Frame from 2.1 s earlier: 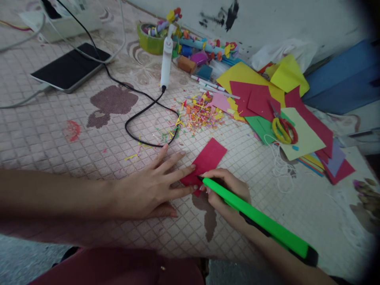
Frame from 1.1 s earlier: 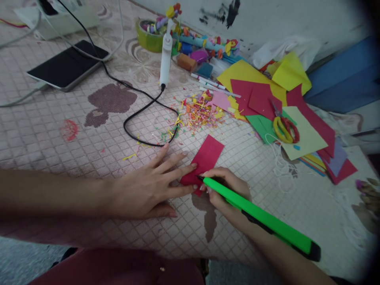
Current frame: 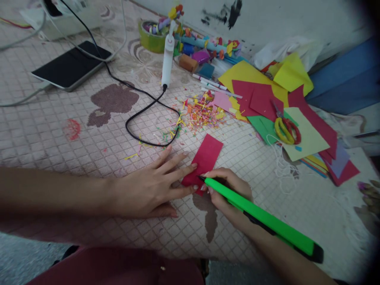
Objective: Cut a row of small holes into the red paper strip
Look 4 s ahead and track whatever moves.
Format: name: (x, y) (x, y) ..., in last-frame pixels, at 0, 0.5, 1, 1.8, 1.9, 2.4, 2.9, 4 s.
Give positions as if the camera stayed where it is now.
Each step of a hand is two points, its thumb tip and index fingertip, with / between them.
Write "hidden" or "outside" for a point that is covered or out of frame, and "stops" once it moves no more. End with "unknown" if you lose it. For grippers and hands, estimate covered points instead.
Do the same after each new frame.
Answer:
green and black utility knife: (258, 217) (258, 218) (258, 216) (259, 214) (258, 213) (260, 215) (264, 205) (262, 211)

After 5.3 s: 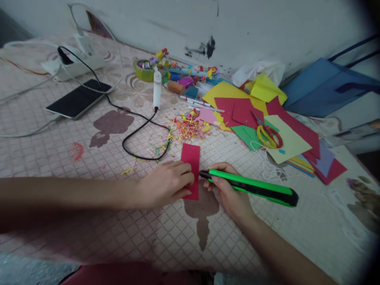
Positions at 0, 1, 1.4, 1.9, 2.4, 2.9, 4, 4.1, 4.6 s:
green and black utility knife: (249, 186) (246, 189) (245, 213) (245, 216) (244, 212) (250, 204) (244, 218) (244, 215) (246, 212)
left hand: (188, 189)/(188, 187) (179, 156)/(180, 154) (171, 215)/(193, 195) (171, 215)/(191, 197) (170, 214)/(190, 199) stops
right hand: (210, 175)/(210, 171) (206, 180)/(204, 177) (202, 192)/(196, 186) (201, 194)/(195, 187) (200, 189)/(196, 186) (205, 185)/(202, 181) (202, 192)/(196, 187) (202, 190)/(196, 186) (203, 189)/(199, 185)

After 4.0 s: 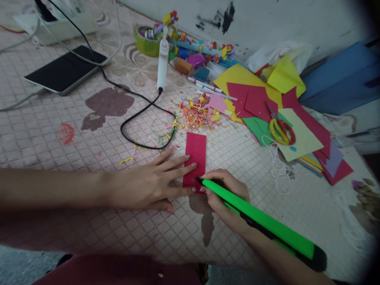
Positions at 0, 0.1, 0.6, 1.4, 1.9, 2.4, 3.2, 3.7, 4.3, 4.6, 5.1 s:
green and black utility knife: (258, 221) (258, 218) (260, 214) (258, 211) (260, 218) (263, 217) (263, 217) (260, 217) (272, 177) (263, 173) (260, 170)
left hand: (173, 206)/(194, 193) (173, 206)/(195, 192) (174, 205)/(197, 192) (175, 206)/(197, 192) (176, 207)/(197, 191) (176, 207)/(199, 192) (175, 205)/(199, 192) (175, 205)/(198, 191) (180, 175)/(177, 180) (178, 181)/(172, 186) (177, 184)/(158, 191)
right hand: (210, 188)/(203, 182) (209, 186)/(203, 181) (211, 185)/(207, 180) (210, 185)/(204, 181) (211, 185)/(206, 181) (212, 185)/(207, 180) (212, 185)/(206, 182) (211, 186)/(205, 180) (231, 164)/(231, 159) (225, 163)/(226, 158) (223, 159)/(223, 154)

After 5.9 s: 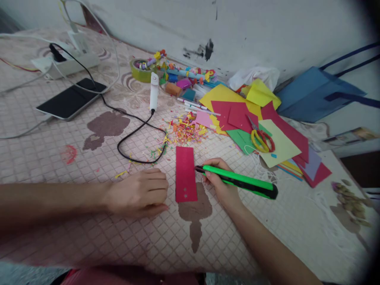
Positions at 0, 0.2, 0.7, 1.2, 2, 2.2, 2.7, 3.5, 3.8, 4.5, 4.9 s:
red paper strip: (186, 173) (186, 173) (186, 175) (186, 173) (180, 188) stops
green and black utility knife: (236, 180) (238, 182) (242, 191) (246, 199) (241, 197) (236, 185) (231, 197) (229, 200) (229, 200) (229, 196) (229, 195)
left hand: (169, 201)/(156, 209) (168, 207)/(177, 204) (163, 227)/(187, 201) (168, 216)/(184, 184) (163, 214)/(172, 204) (154, 234)/(181, 214) stops
right hand: (204, 171)/(204, 168) (203, 173)/(203, 169) (203, 180)/(204, 174) (206, 185)/(204, 180) (202, 185)/(202, 180) (198, 181)/(197, 175) (194, 198)/(186, 192) stops

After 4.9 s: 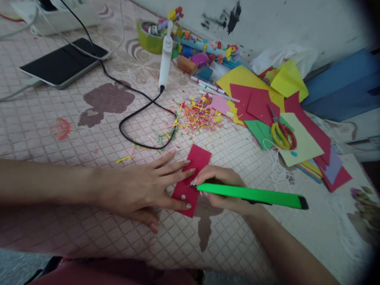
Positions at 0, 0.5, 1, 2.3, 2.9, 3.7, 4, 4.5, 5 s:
left hand: (159, 228)/(190, 208) (159, 230)/(192, 209) (159, 229)/(193, 210) (158, 224)/(188, 204) (156, 224)/(187, 204) (163, 224)/(191, 203) (163, 228)/(193, 203) (163, 228)/(193, 200) (162, 227)/(189, 202)
right hand: (204, 190)/(195, 187) (203, 190)/(195, 188) (203, 191)/(195, 187) (206, 198)/(194, 189) (206, 200)/(194, 189) (210, 201)/(196, 189) (205, 200)/(195, 190) (205, 197)/(197, 190) (203, 194)/(197, 191)

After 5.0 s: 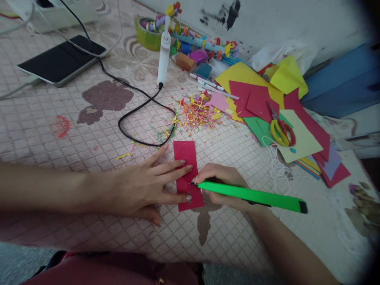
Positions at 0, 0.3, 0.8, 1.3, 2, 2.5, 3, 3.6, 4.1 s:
red paper strip: (188, 175) (187, 175) (185, 176) (184, 176) (181, 177) (179, 177) (178, 178) (176, 178) (175, 177)

